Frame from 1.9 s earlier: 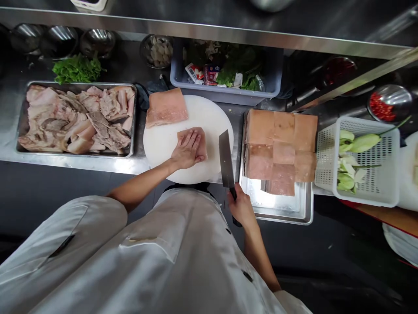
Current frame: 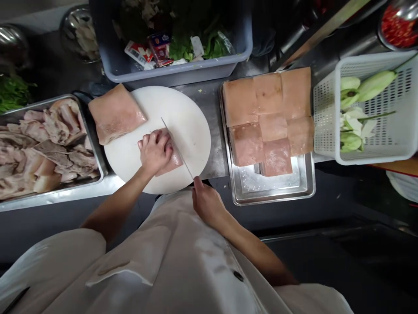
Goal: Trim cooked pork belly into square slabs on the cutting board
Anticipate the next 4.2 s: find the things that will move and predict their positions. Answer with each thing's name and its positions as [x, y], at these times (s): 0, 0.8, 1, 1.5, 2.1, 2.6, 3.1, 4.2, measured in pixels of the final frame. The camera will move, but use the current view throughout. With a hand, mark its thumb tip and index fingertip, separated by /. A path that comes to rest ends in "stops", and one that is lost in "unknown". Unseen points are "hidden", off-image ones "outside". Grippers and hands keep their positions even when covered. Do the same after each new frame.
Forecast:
cleaver with black handle: [182, 157] [193, 145] [191, 144] [182, 159] [193, 160] [180, 155] [181, 146] [261, 185]
square pork belly slab: [164, 153] [150, 171] [155, 171] [155, 186] [154, 161] [157, 158] [165, 154] [160, 161]
left hand: [169, 145]/[168, 136] [164, 154]/[159, 145] [168, 160]/[162, 141] [167, 164]/[165, 149] [174, 164]/[174, 154] [177, 156]/[177, 140] [178, 155]/[178, 141] [167, 141]/[160, 137]
right hand: [191, 184]/[189, 179] [200, 174]/[200, 170] [200, 174]/[199, 171] [196, 185]/[194, 181] [205, 187]/[205, 180] [188, 196]/[186, 186] [189, 191]/[186, 183] [250, 210]/[253, 210]

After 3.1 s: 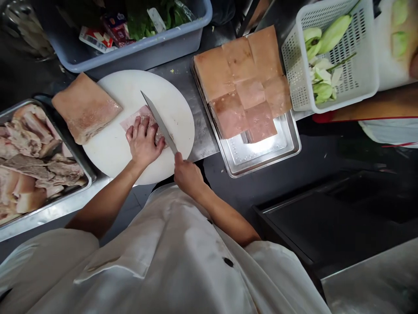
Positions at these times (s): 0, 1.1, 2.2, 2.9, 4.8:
cleaver with black handle: [163, 128] [248, 148] [290, 204] [289, 187] [193, 138]
square pork belly slab: [142, 129] [145, 133] [297, 129] [302, 130] [281, 135]
larger pork belly slab: [86, 107] [86, 107] [86, 107] [86, 107] [106, 132]
left hand: [163, 139]/[159, 125] [147, 127]/[140, 125] [280, 141]/[284, 139] [276, 145]/[284, 134] [96, 131]/[93, 124]
right hand: [182, 171]/[178, 164] [242, 173]/[247, 174] [281, 218]/[272, 220] [281, 206]/[275, 208] [197, 162]/[201, 157]

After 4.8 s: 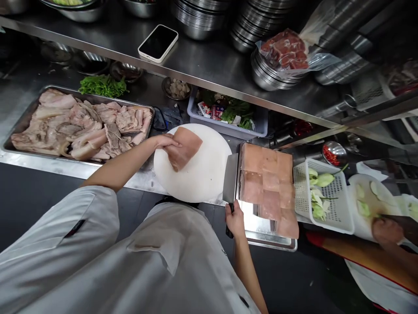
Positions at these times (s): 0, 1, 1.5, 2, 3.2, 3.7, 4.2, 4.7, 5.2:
cleaver with black handle: [230, 185] [216, 177] [224, 175] [225, 182] [211, 173] [213, 172] [206, 150] [208, 168] [207, 163]
larger pork belly slab: [183, 147] [194, 160] [181, 153] hidden [194, 165] [194, 164] [193, 164] [193, 166] [189, 164]
left hand: [182, 144]/[179, 139] [193, 164]/[188, 159] [173, 152]/[177, 150] unknown
right hand: [226, 203]/[226, 202] [222, 199]/[219, 195] [229, 201]/[228, 200] [227, 204]/[228, 200] [219, 202]/[218, 199] [219, 194]/[218, 192] [216, 182]/[214, 179] [217, 191]/[213, 187] [216, 190]/[211, 186]

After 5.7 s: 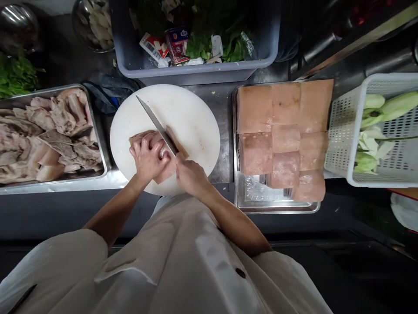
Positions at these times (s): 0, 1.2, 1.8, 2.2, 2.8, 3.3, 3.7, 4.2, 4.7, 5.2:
cleaver with black handle: [161, 131] [203, 160] [184, 168] [160, 134] [174, 152] [176, 154] [179, 153] [166, 138] [203, 149] [189, 161]
larger pork belly slab: [154, 155] [162, 158] [158, 166] [159, 153] [163, 151] [163, 156] [163, 155] [160, 154] stops
thin pork trimming strip: [178, 142] [194, 133] stops
left hand: [167, 154]/[164, 145] [169, 158]/[172, 148] [146, 162]/[142, 163] [160, 164]/[154, 169] [164, 147]/[163, 136] [166, 148]/[165, 137] [167, 147]/[166, 137] [166, 148]/[166, 138] [142, 148]/[135, 142] [147, 143]/[145, 142]
right hand: [187, 177]/[182, 172] [213, 188]/[213, 182] [194, 196]/[194, 192] [182, 160]/[181, 153] [197, 188]/[196, 181] [190, 177]/[190, 171] [191, 175]/[190, 171] [186, 167]/[184, 160] [216, 181]/[216, 178] [204, 184]/[203, 183]

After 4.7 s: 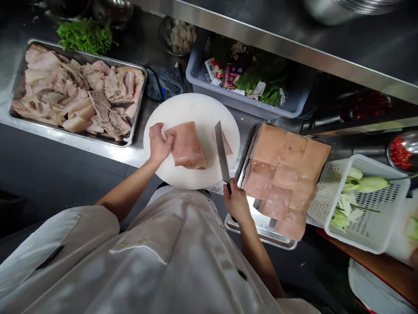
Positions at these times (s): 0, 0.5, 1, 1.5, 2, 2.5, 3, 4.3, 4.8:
cleaver with black handle: [223, 157] [210, 162] [215, 138] [198, 158] [193, 149] [196, 163] [196, 141] [185, 160] [145, 145]
larger pork belly slab: [186, 145] [188, 144] [176, 138] [180, 141] [181, 141] [180, 141] [178, 139] hidden [163, 148]
thin pork trimming strip: [227, 144] [227, 144] [227, 144] [227, 144] [227, 144] [227, 144] [227, 144] [166, 115] hidden
pork end chunk: hidden hidden hidden hidden hidden [200, 138] [200, 138] [153, 122] [98, 102]
left hand: [176, 135]/[171, 128] [183, 133]/[180, 132] [173, 143]/[171, 143] [182, 151]/[186, 142] [189, 150]/[193, 141] [190, 149]/[194, 142] [189, 150]/[194, 142] [179, 138]/[118, 109] [104, 103]/[96, 95]
right hand: [225, 187]/[224, 185] [215, 186]/[214, 185] [217, 170]/[218, 166] [200, 194]/[200, 190] [192, 183]/[194, 178] [193, 181]/[194, 178] [194, 175]/[195, 171] [189, 189]/[195, 190] [154, 175]/[164, 175]

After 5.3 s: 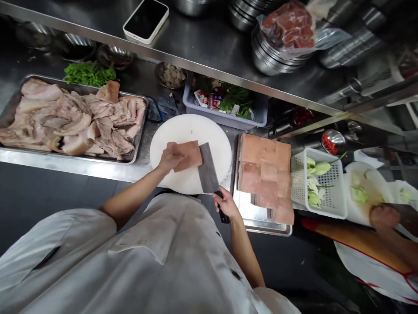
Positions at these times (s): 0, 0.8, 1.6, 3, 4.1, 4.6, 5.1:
cleaver with black handle: [210, 174] [225, 151] [229, 169] [300, 240] [301, 244] [301, 244] [304, 251]
larger pork belly slab: [187, 155] [246, 186] [191, 160] [283, 233] [262, 211] [266, 213] [269, 222]
left hand: [184, 156]/[175, 146] [196, 197]/[191, 166] [179, 158]/[185, 156] [254, 210]/[250, 203] [247, 216]/[256, 208] [255, 209]/[255, 193] [250, 225]/[248, 206]
right hand: [212, 193]/[216, 195] [229, 203]/[231, 204] [227, 204]/[229, 202] [292, 260]/[291, 263] [294, 265]/[292, 268] [293, 264]/[292, 268] [295, 268]/[295, 274]

